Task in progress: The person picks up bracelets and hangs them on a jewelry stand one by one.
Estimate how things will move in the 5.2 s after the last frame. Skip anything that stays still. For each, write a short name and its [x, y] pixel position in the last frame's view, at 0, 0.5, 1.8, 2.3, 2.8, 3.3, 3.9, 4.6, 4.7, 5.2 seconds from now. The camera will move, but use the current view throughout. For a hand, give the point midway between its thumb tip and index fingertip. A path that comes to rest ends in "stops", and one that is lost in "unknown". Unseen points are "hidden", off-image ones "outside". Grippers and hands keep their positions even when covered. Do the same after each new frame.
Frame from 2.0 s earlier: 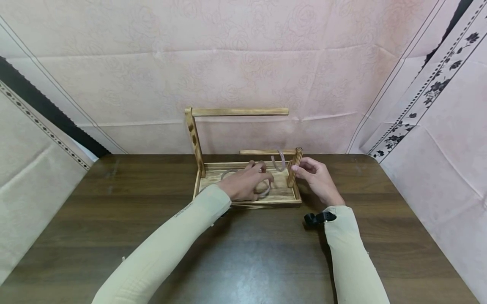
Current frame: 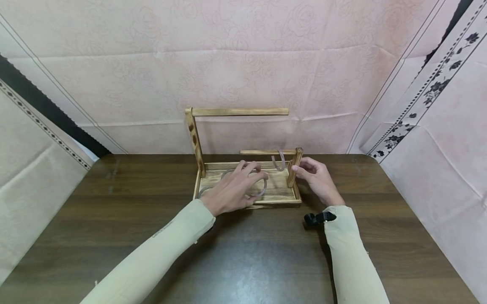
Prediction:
pale pink translucent bangle: [255, 185] [251, 182] [243, 174] [239, 169] [238, 165] [241, 162] [244, 163] [248, 162] [249, 162] [253, 162]
left hand: [262, 188] [259, 185] [247, 176] [243, 172] [242, 168] [244, 164] [247, 163] [251, 162] stops

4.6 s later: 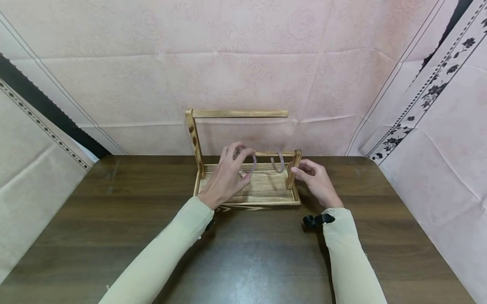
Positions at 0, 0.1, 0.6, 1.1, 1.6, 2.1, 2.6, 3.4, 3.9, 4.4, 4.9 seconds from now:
pale pink translucent bangle: [248, 163] [248, 163] [252, 163] [256, 162] [259, 162] stops
left hand: [251, 163] [252, 164] [255, 163] [258, 163] [261, 163] [261, 163] [262, 163] [243, 166] [228, 164] [202, 153] [192, 144]

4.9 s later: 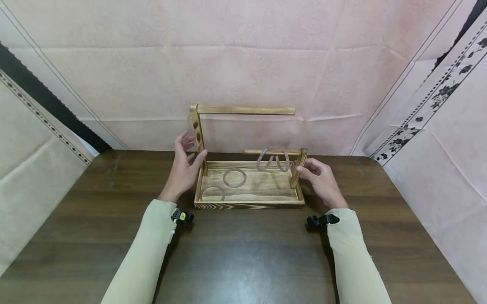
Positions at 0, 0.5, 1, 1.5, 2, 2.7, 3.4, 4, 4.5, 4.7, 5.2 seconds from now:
left hand: [195, 141] [203, 147] [200, 151] [202, 154] stops
right hand: [295, 165] [295, 165] [297, 165] [298, 164] [297, 164] [298, 174] [295, 187] [282, 194] [272, 195] [267, 195] [257, 196]

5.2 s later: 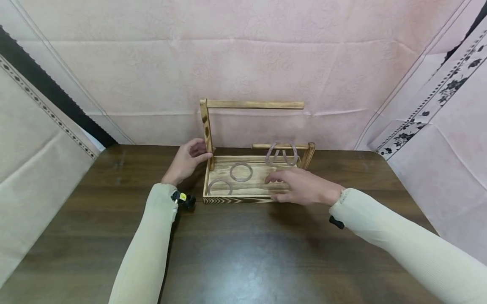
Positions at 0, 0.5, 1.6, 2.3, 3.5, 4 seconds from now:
right hand: [266, 191] [257, 187] [240, 188] [235, 187] [230, 184] [227, 184]

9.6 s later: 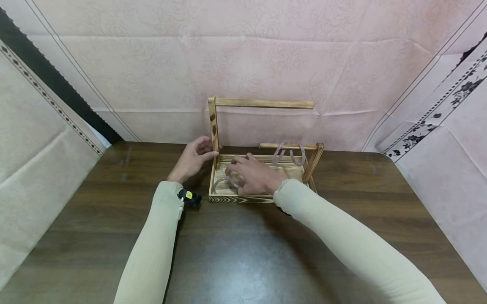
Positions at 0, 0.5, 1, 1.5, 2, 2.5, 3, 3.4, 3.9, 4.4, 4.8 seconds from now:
pale pink translucent bangle: [237, 178] [237, 179] [239, 180] [241, 180] [243, 181] [245, 181] [250, 180] [254, 177] [257, 175] [260, 172] [263, 170]
right hand: [231, 185] [230, 185] [231, 186] [232, 187] [235, 189] [237, 186] [241, 182] [244, 181] [248, 179] [250, 176] [254, 173]

